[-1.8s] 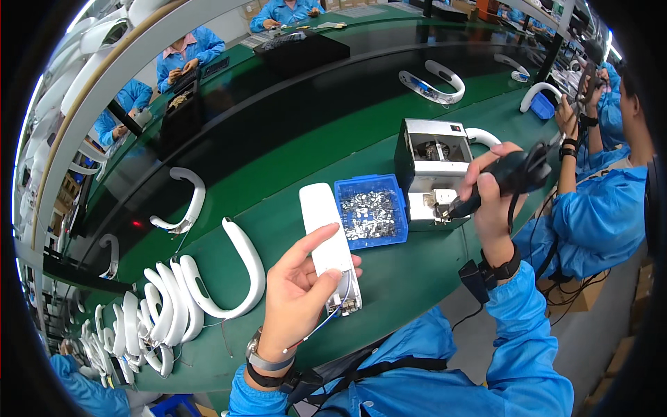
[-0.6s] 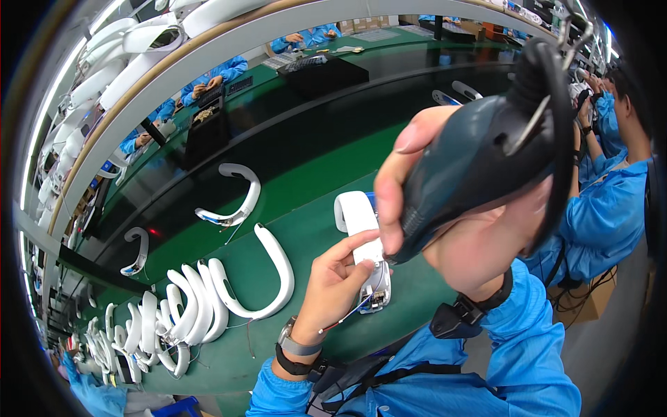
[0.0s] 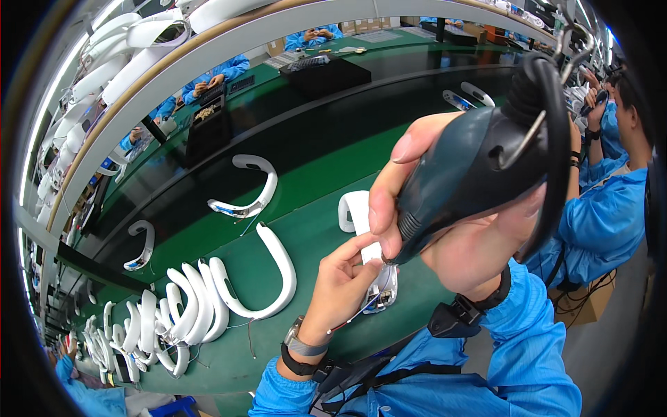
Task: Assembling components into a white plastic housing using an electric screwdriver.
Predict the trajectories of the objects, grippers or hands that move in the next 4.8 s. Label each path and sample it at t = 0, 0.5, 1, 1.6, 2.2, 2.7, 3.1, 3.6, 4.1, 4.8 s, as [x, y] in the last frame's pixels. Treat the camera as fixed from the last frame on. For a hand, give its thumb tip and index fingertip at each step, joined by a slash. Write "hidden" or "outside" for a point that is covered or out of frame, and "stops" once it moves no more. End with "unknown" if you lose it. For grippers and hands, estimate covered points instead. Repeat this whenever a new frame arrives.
black electric screwdriver: [469, 172] [466, 186] [331, 209] [439, 162] [504, 196] [501, 206] [497, 198] [487, 191] [498, 202] [482, 202]
white U-shaped plastic housing: [364, 229] [361, 228] [287, 270] [350, 242] [360, 242] [362, 239] [364, 238] [365, 239] [366, 231] [367, 233]
left hand: [379, 263]/[380, 231] [377, 264]/[379, 228] [349, 265]/[347, 255] [347, 258]/[349, 237] [357, 269]/[365, 245] [363, 268]/[367, 246] [367, 268]/[375, 247] [365, 266]/[374, 245] [366, 262]/[377, 235] [365, 262]/[376, 240]
right hand: [566, 177]/[382, 148] [565, 200]/[383, 171] [513, 237]/[326, 192] [509, 162]/[448, 140] [545, 206]/[494, 170] [534, 223]/[490, 179] [533, 204]/[486, 172] [528, 193]/[478, 168] [595, 197]/[474, 153] [574, 203]/[442, 159]

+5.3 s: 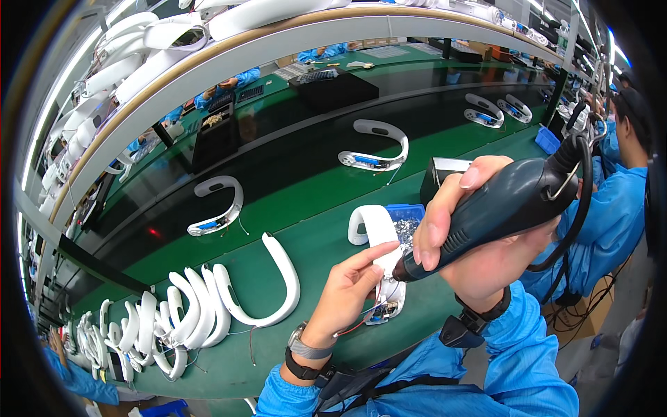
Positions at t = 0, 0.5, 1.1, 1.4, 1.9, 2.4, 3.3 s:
black electric screwdriver: [492, 208] [486, 215] [454, 216] [487, 176] [437, 135] stops
white U-shaped plastic housing: [382, 238] [382, 238] [381, 231] [389, 243] [382, 231] [387, 249] [368, 268]
left hand: [382, 267]/[393, 243] [382, 268]/[393, 244] [384, 265]/[392, 241] [366, 273]/[381, 252] [370, 294]/[387, 280] [375, 304]/[379, 276] [363, 318]/[368, 310]
right hand: [570, 199]/[470, 168] [562, 215]/[455, 180] [527, 219]/[390, 198] [502, 188]/[496, 120] [372, 320]/[365, 312] [404, 306]/[398, 303] [377, 315]/[374, 309]

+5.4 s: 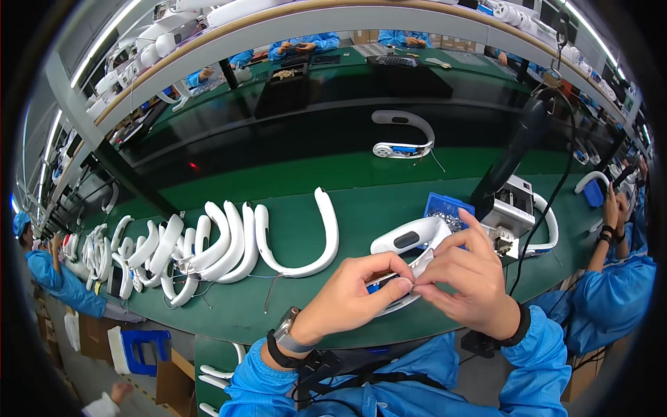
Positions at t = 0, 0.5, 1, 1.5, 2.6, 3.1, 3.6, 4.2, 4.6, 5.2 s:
white U-shaped plastic housing: [425, 236] [431, 235] [423, 231] [387, 238] [355, 149] [389, 155] stops
left hand: [408, 286]/[411, 281] [407, 284]/[412, 263] [399, 278]/[405, 234] [404, 274]/[411, 233] [333, 153]/[339, 153] [412, 173]/[424, 169] [441, 202]/[448, 193] [309, 278]/[308, 259] [308, 275]/[310, 261] [302, 277]/[303, 265]
right hand: [420, 287]/[427, 281] [428, 289]/[429, 281] [423, 287]/[424, 278] [426, 287]/[424, 280] [411, 299]/[406, 295] [437, 245]/[438, 237] [429, 242]/[431, 238] [436, 226]/[435, 225] [439, 221]/[440, 221] [361, 259]/[358, 258]

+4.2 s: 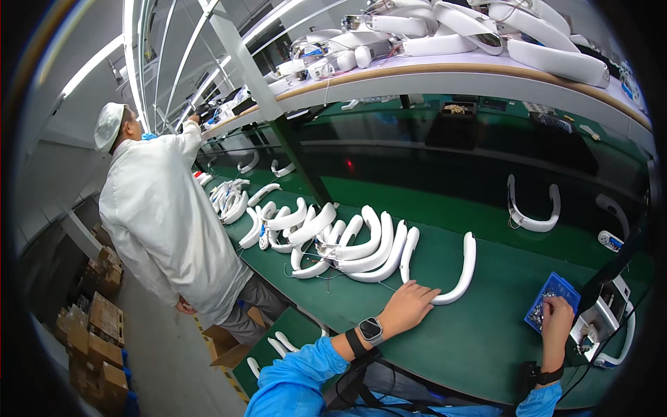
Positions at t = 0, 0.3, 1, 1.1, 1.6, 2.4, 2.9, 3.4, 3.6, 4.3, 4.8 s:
black electric screwdriver: [623, 261] [623, 261] [623, 261] [623, 261] [623, 261] [623, 261] [623, 261] [623, 261] [623, 261] [623, 261] [632, 238]
white U-shaped plastic housing: [446, 298] [446, 298] [446, 298] [446, 298] [446, 298] [446, 298] [442, 298] [463, 265] [464, 273] [498, 296] [504, 292]
left hand: [431, 307]/[439, 290] [432, 304]/[440, 293] [426, 304]/[432, 294] [427, 302]/[433, 294] [431, 301]/[437, 293] [419, 301]/[433, 294] [420, 301]/[431, 293] [446, 277]/[451, 263] [447, 286]/[450, 272] [486, 312]/[495, 290] [495, 307]/[506, 283]
right hand: [550, 304]/[550, 304] [555, 301]/[555, 301] [481, 310]/[479, 307] [486, 306]/[484, 306] [492, 302]/[490, 300] [487, 304]/[484, 304] [484, 306]/[483, 305] [483, 308]/[484, 309] [485, 308]/[486, 309] [495, 330]/[500, 318] unknown

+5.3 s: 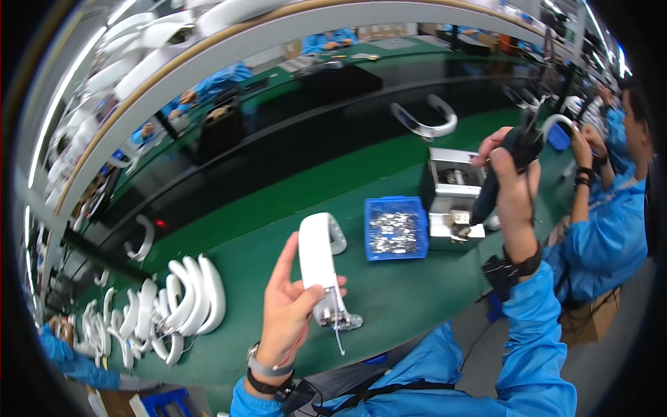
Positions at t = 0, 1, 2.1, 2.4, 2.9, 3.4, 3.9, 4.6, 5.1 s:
black electric screwdriver: [504, 172] [502, 190] [409, 233] [401, 244] [513, 192] [507, 203] [494, 189] [465, 248] [415, 256]
white U-shaped plastic housing: [317, 261] [352, 254] [346, 256] [344, 256] [367, 258] [374, 253] [369, 254] [352, 255] [351, 251]
left hand: [326, 287]/[302, 239] [347, 291]/[349, 257] [369, 283]/[370, 247] [372, 280]/[374, 253] [364, 283]/[368, 255] [358, 285]/[360, 256] [354, 281]/[365, 257] [362, 276]/[375, 250] [362, 277]/[376, 252]
right hand: [494, 149]/[493, 135] [484, 181]/[490, 163] [522, 191]/[346, 193] [493, 261]/[345, 217] [577, 202]/[460, 156] [542, 219]/[493, 179] [529, 182]/[479, 167] [597, 241]/[455, 174] [568, 262]/[384, 199]

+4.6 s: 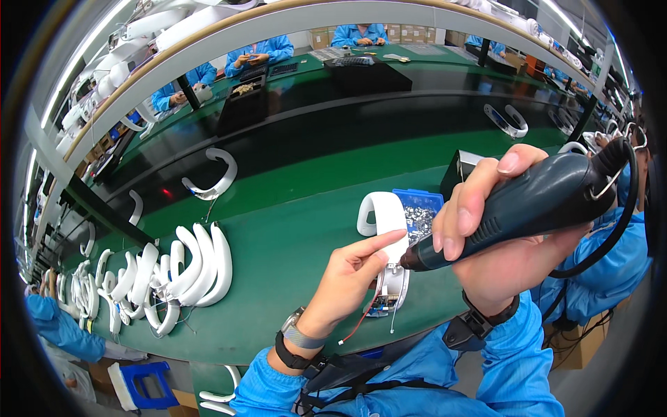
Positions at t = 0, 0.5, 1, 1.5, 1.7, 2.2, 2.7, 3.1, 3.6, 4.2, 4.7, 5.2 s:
black electric screwdriver: [516, 206] [490, 205] [468, 192] [470, 116] stops
white U-shaped plastic housing: [391, 229] [392, 226] [395, 223] [363, 244] [364, 246] [328, 257] [329, 259] [346, 256] [353, 253] [350, 258] [364, 252] [365, 256]
left hand: [388, 257]/[402, 233] [387, 258]/[402, 236] [387, 255]/[386, 221] [345, 286]/[358, 278] [330, 288]/[339, 284] [307, 286]/[323, 299] [328, 302]/[329, 300] [317, 305]/[321, 262] [323, 302]/[323, 254] [327, 301]/[330, 254] [329, 295]/[338, 281] [338, 306]/[343, 307]
right hand: [604, 215]/[508, 152] [587, 220]/[455, 164] [562, 201]/[420, 158] [365, 286]/[365, 254] [326, 301]/[315, 284] [334, 281]/[319, 265] [336, 299]/[330, 290] [358, 297]/[355, 292] [353, 299]/[351, 295] [352, 311]/[349, 301] [352, 318]/[348, 313] [356, 308]/[353, 300]

